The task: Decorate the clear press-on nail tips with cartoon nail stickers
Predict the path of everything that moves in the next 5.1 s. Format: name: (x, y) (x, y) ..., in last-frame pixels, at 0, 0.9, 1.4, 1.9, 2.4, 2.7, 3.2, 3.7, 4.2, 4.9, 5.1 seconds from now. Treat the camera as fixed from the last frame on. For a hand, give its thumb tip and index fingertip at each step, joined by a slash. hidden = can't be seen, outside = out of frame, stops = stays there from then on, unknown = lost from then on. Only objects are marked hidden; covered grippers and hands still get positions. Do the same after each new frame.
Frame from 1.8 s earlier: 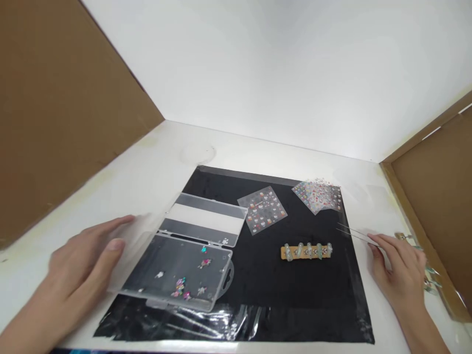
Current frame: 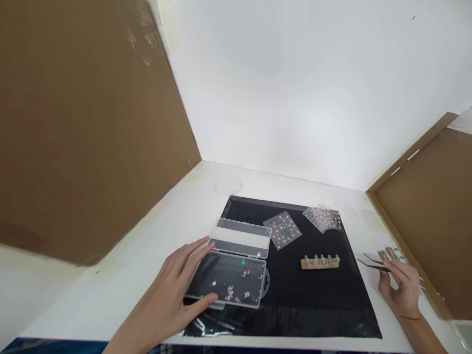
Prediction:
clear plastic hinged case: (232, 263) (239, 271) (236, 269) (241, 265) (241, 265) (241, 265) (241, 265) (241, 265) (237, 260) (223, 235) (214, 228)
curved metal tweezers: (385, 267) (387, 267) (391, 252) (377, 227) (366, 207) (366, 205) (360, 205) (355, 210) (351, 213) (345, 218) (345, 217)
left hand: (212, 281)/(212, 242) (212, 257)/(223, 242) (256, 224)/(260, 224) (246, 216)/(250, 216) (250, 221)/(250, 219) (251, 221)/(249, 219) (250, 222)/(250, 221) (249, 225)/(253, 220) (242, 220)/(248, 214) (240, 207)/(244, 201) (280, 238)/(279, 221)
right hand: (372, 272)/(381, 262) (380, 265)/(384, 264) (378, 251)/(391, 245) unknown

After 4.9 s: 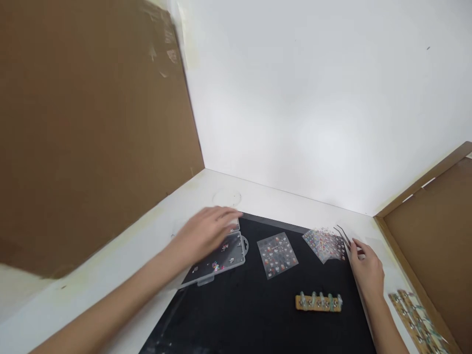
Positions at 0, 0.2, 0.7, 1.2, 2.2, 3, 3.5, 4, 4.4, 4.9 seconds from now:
clear plastic hinged case: (210, 258) (203, 249) stops
cartoon nail sticker sheet: (277, 255) (277, 255) (280, 256) (294, 266) (302, 283) (297, 282) (300, 284) (295, 281) stops
left hand: (235, 224)/(241, 217) (275, 265)/(277, 244) (275, 273)/(280, 240) (287, 273)/(291, 247) (297, 300)/(292, 264) (294, 293)/(288, 271) (295, 302)/(288, 273) (290, 284)/(283, 266) (283, 278)/(279, 265) (279, 284)/(282, 252)
right hand: (347, 243)/(354, 240) (348, 241)/(355, 236) (327, 253)/(333, 240) (333, 270)/(328, 249) (316, 293)/(321, 270) (310, 296)/(307, 277) unknown

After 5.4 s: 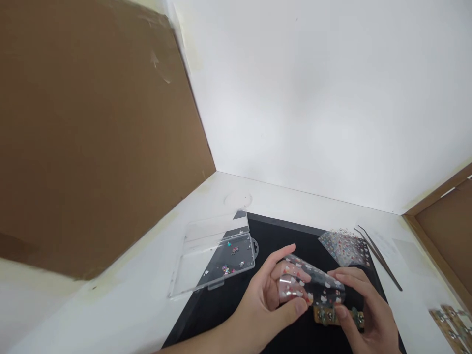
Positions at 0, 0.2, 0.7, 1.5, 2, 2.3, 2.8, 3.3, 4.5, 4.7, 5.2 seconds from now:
cartoon nail sticker sheet: (310, 282) (312, 282) (316, 276) (318, 273) (317, 272) (316, 271) (314, 272) (318, 281) (315, 301) (321, 303) (318, 312)
left hand: (306, 304)/(296, 248) (308, 312)/(294, 250) (292, 290)/(291, 257) (295, 283)/(289, 270) (297, 289)/(299, 292) (301, 287)/(299, 288) (301, 281)/(297, 287) (306, 290)/(301, 297) (317, 352)/(299, 273) (310, 342)/(295, 284) (304, 328)/(292, 308)
right hand: (339, 300)/(334, 282) (338, 298)/(334, 278) (340, 293)/(334, 276) (341, 290)/(338, 277) (339, 298)/(337, 285) (336, 300)/(336, 286) (338, 302)/(357, 292) (342, 300)/(354, 269) (345, 298)/(354, 265) (346, 299)/(353, 267) (341, 312)/(342, 284)

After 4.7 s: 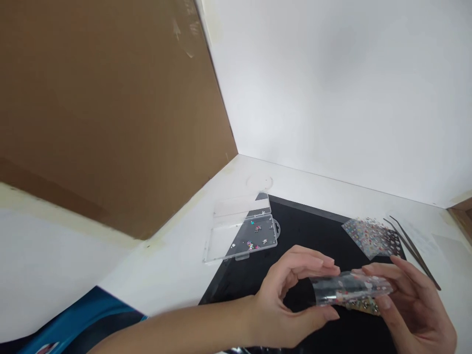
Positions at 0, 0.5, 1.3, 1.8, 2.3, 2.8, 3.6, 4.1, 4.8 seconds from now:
cartoon nail sticker sheet: (350, 289) (345, 297) (340, 296) (332, 290) (340, 294) (354, 306) (341, 307) (337, 322) (339, 334)
left hand: (338, 323)/(327, 267) (333, 310)/(320, 289) (319, 294)/(336, 273) (341, 306)/(335, 291) (340, 300)/(334, 263) (344, 319)/(343, 266) (345, 314)/(338, 301) (345, 329)/(340, 322) (338, 347)/(345, 332)
right hand: (376, 289)/(388, 259) (369, 301)/(373, 274) (368, 300)/(380, 279) (363, 293)/(367, 293) (369, 293)/(362, 285) (381, 294)/(357, 287) (354, 299)/(345, 288) (355, 315)/(348, 320) (347, 336)/(348, 337)

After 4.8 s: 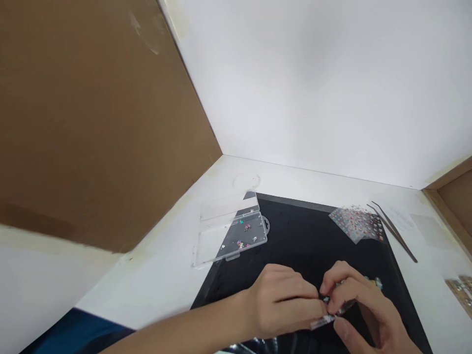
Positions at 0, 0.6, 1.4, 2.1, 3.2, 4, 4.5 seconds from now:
cartoon nail sticker sheet: (323, 315) (325, 314) (332, 305) (287, 233) stops
left hand: (324, 326)/(330, 312) (325, 322)/(324, 315) (325, 294)/(326, 266) (289, 228)/(265, 197) (327, 339)/(350, 325) (320, 253)/(322, 264) (302, 256)/(335, 265)
right hand: (330, 316)/(332, 316) (332, 315)/(336, 320) (343, 286)/(335, 275) (386, 277)/(364, 285) (337, 338)/(322, 337) (341, 274)/(340, 283) (341, 277)/(339, 272)

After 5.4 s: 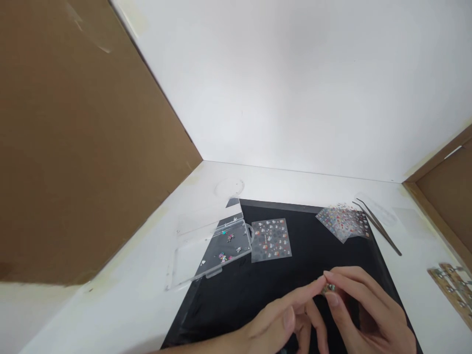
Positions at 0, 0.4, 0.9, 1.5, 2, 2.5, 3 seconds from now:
curved metal tweezers: (379, 226) (379, 226) (379, 226) (379, 226) (379, 226) (382, 221) (313, 267)
tiny cartoon sticker: (324, 275) (321, 278) (320, 278) (306, 274) (296, 271) stops
left hand: (290, 313)/(326, 277) (290, 328)/(324, 280) (287, 320)/(324, 282) (277, 274)/(311, 263) (276, 275)/(289, 274) (279, 284)/(294, 285) (278, 303)/(280, 302)
right hand: (332, 289)/(323, 281) (331, 287)/(322, 283) (328, 287)/(322, 288) (371, 271)/(362, 271) (387, 244)/(390, 229) (380, 225)/(386, 220) (350, 294)/(337, 272)

